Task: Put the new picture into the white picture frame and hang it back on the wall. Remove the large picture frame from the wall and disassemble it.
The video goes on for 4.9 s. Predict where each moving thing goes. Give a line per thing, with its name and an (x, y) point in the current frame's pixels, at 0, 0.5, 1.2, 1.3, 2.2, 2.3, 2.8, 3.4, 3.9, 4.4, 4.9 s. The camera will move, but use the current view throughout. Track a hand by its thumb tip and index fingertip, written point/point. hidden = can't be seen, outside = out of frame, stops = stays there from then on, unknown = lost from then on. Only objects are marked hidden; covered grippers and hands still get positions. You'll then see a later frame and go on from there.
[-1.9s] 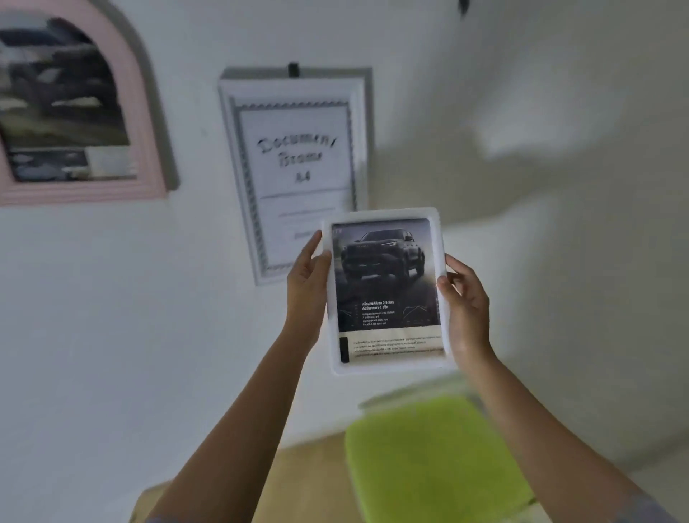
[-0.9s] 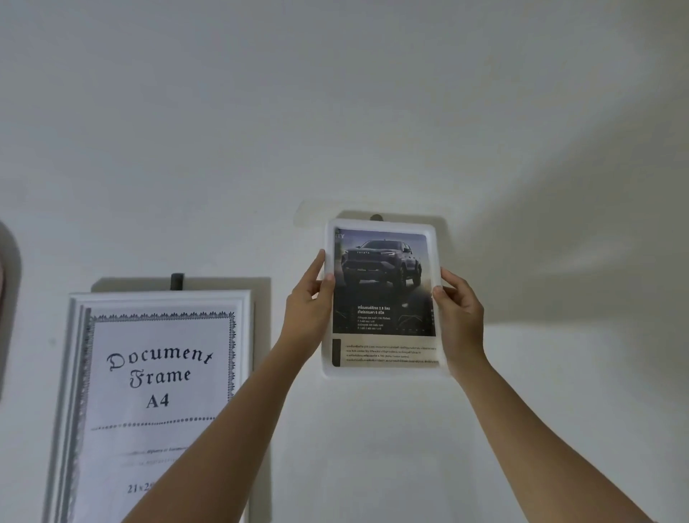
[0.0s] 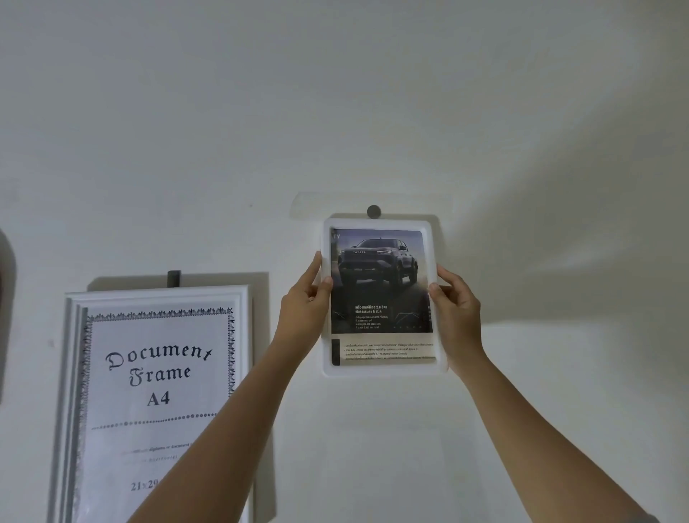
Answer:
large white picture frame: (157, 412) (157, 412) (157, 412) (157, 412) (165, 413) (164, 411) (109, 439) hidden hidden hidden hidden
white Document Frame A4 paper insert: (157, 412) (157, 412) (157, 412) (157, 412) (165, 413) (164, 411) (109, 439) hidden hidden hidden hidden
left hand: (328, 273)/(318, 250) (331, 295)/(321, 269) (334, 314)/(324, 282) (332, 311)/(321, 280) (63, 501)/(35, 443) (62, 497)/(41, 443) outside unknown
right hand: (434, 283)/(430, 266) (433, 302)/(439, 278) (441, 328)/(441, 306) (444, 325)/(445, 302) (235, 484)/(250, 436) (235, 487)/(247, 437) (187, 522)/(223, 463) unknown

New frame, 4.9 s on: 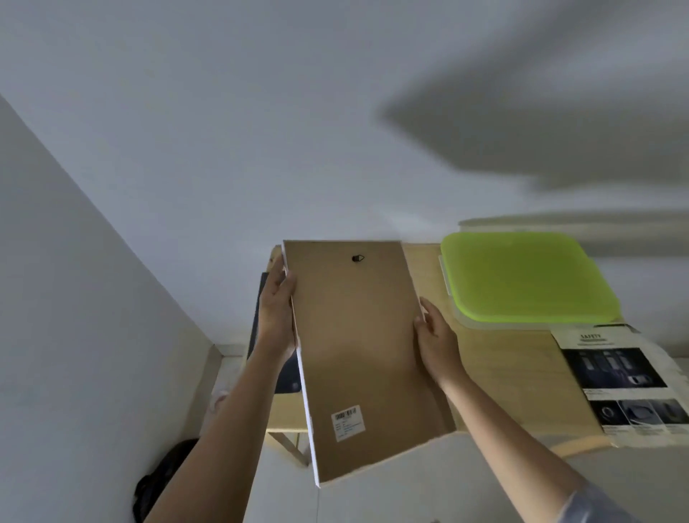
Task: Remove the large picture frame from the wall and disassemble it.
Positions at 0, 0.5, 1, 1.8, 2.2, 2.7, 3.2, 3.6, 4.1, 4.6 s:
large white picture frame: (362, 350) (404, 387) (396, 381) (395, 377) (397, 376) (399, 376) (400, 377) (399, 376) (397, 374) (393, 366)
brown cardboard backing board: (362, 350) (403, 388) (396, 381) (396, 379) (397, 376) (399, 376) (399, 374) (398, 370) (397, 373) (392, 366)
left hand: (294, 273)/(292, 254) (346, 336)/(349, 314) (348, 333)/(340, 313) (353, 295)/(356, 297) (354, 298)/(354, 300) (343, 297)/(344, 299) (339, 298)/(340, 300) (335, 298)/(336, 300) (336, 297)/(338, 299) (342, 310)/(336, 296)
right hand: (418, 318)/(419, 296) (457, 374)/(455, 352) (445, 367)/(449, 348) (396, 318)/(393, 309) (391, 314)/(391, 313) (396, 314)/(393, 313) (397, 312)/(393, 312) (397, 307)/(393, 307) (395, 310)/(391, 308) (393, 302)/(390, 301)

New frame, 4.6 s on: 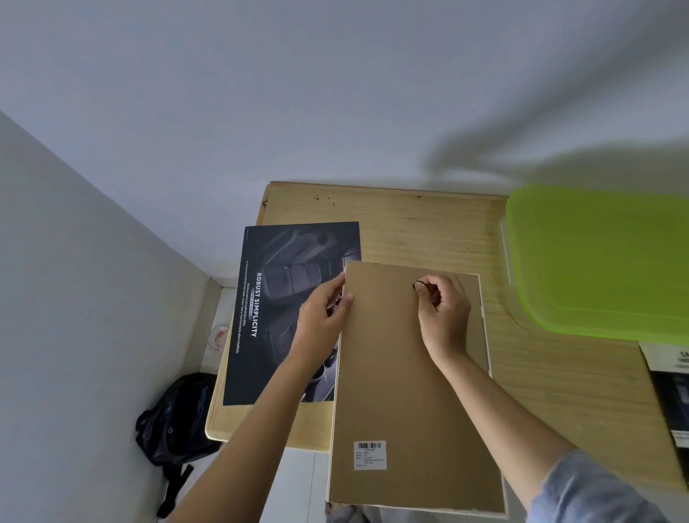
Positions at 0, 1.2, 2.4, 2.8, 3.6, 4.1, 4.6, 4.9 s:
large white picture frame: (415, 383) (410, 385) (410, 385) (410, 385) (410, 385) (410, 385) (397, 382) (392, 380)
brown cardboard backing board: (412, 377) (396, 372) (581, 479) (574, 465) stops
white Document Frame A4 paper insert: hidden hidden (406, 384) (406, 384) (406, 384) (406, 384) (398, 383) (392, 384)
left hand: (351, 295)/(344, 272) (316, 284)/(307, 257) (556, 434)/(508, 386) (564, 440)/(503, 382) (595, 460)/(529, 383) (461, 424)/(434, 378) (355, 442)/(317, 392) (348, 441)/(311, 391)
right hand: (422, 286)/(418, 284) (480, 331)/(487, 302) (635, 450)/(668, 419) (617, 452)/(644, 420) (607, 443)/(611, 405) (547, 440)/(549, 399) (425, 456)/(463, 418) (411, 449)/(453, 416)

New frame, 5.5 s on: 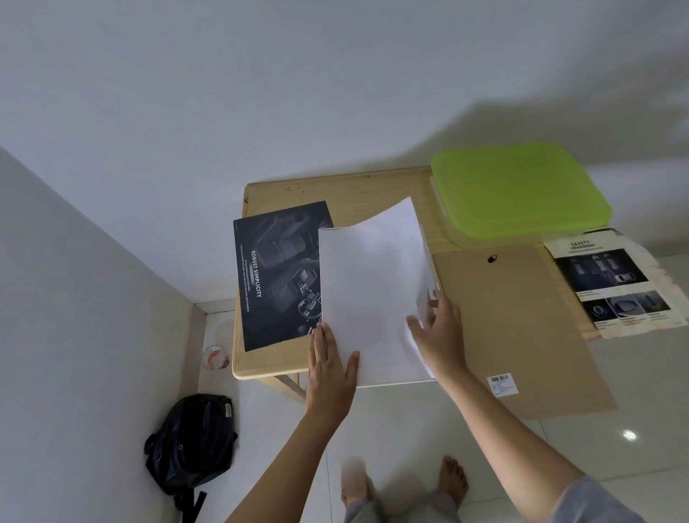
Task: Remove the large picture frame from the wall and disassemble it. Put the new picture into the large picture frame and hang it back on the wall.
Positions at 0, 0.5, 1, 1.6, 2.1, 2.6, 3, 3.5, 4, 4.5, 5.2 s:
large white picture frame: (377, 302) (381, 302) (384, 302) (384, 302) (384, 302) (384, 302) (384, 302) (384, 302) (384, 298) (386, 284) (385, 284)
white Document Frame A4 paper insert: (378, 294) (386, 291) (395, 280) (543, 319) (628, 324) (614, 314) (622, 306) stops
double-sided car picture (Robust Simplicity): (286, 274) (286, 274) (286, 274) (286, 274) (286, 274) (286, 274) (286, 274) (286, 274) (290, 274) (277, 272) (284, 259)
left hand: (354, 348)/(319, 320) (357, 344)/(319, 319) (355, 306)/(328, 284) (517, 327)/(482, 291) (628, 335)/(581, 299) (609, 324)/(584, 302) (549, 289)/(529, 265) (277, 294)/(249, 277) (265, 308)/(243, 288) (218, 306)/(218, 286) (254, 271)/(257, 254)
right hand: (412, 316)/(431, 292) (439, 295)/(437, 262) (449, 287)/(449, 259) (628, 322)/(624, 287) outside outside/(683, 307) (639, 291)/(636, 265) (366, 293)/(366, 270) (318, 318)/(320, 292) (323, 298)/(323, 271) (250, 211)/(258, 186)

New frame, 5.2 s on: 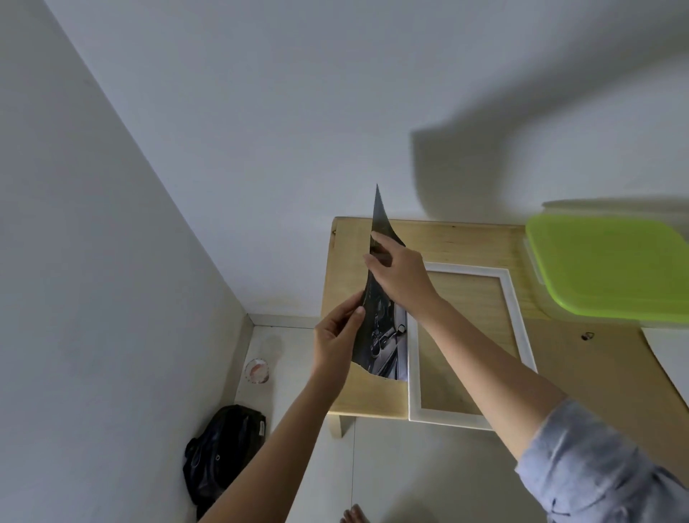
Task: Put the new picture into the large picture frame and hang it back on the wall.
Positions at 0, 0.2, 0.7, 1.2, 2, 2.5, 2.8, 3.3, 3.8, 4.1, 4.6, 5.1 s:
large white picture frame: (468, 340) (468, 340) (468, 340) (468, 340) (468, 339) (423, 336) stops
brown cardboard backing board: (608, 394) (608, 394) (608, 394) (608, 394) (608, 394) (608, 394) (608, 394) (620, 421) (606, 422) (608, 442) (493, 390) (423, 350)
double-sided car picture (Robust Simplicity): (382, 302) (385, 304) (438, 283) (465, 342) (466, 339) (423, 336) stops
left hand: (360, 311)/(365, 295) (368, 315)/(375, 297) (457, 312)/(459, 292) (491, 383)/(465, 343) (443, 355)/(408, 321) (401, 353)/(366, 323) (425, 350)/(402, 317) (579, 399)/(546, 361) (570, 409)/(544, 381) (567, 398)/(521, 368) (444, 353)/(422, 330) (382, 315)/(363, 295)
right hand: (366, 253)/(372, 230) (380, 260)/(378, 260) (487, 263)/(476, 249) (521, 353)/(521, 331) (511, 352)/(522, 329) (465, 351)/(478, 322) (522, 365)/(533, 343) (658, 410)/(667, 391) (667, 420)/(660, 397) (668, 413)/(664, 392) (550, 356)/(545, 337) (481, 333)/(480, 311)

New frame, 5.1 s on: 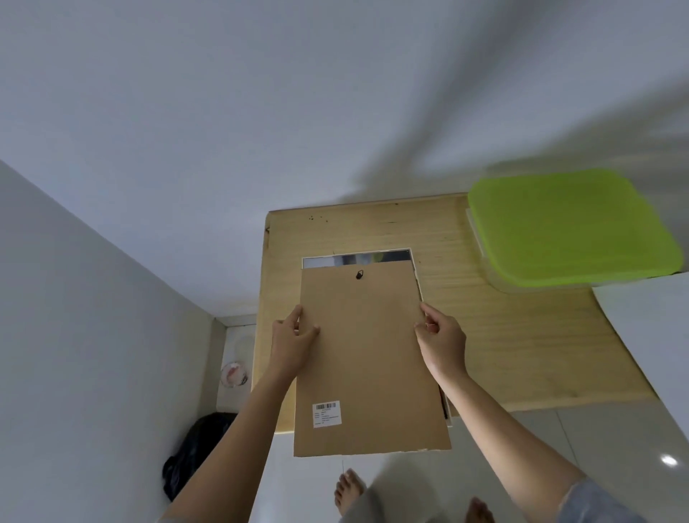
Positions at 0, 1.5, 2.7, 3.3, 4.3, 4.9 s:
brown cardboard backing board: (366, 354) (370, 342) (371, 340) (367, 340) stops
left hand: (317, 323)/(297, 303) (331, 325)/(316, 303) (324, 346)/(300, 327) (332, 365)/(303, 341) (361, 417)/(305, 352) (358, 413)/(305, 350)
right hand: (423, 326)/(423, 302) (410, 317)/(418, 289) (407, 344)/(426, 299) (404, 414)/(433, 329) (408, 407)/(431, 328) (411, 405)/(434, 328)

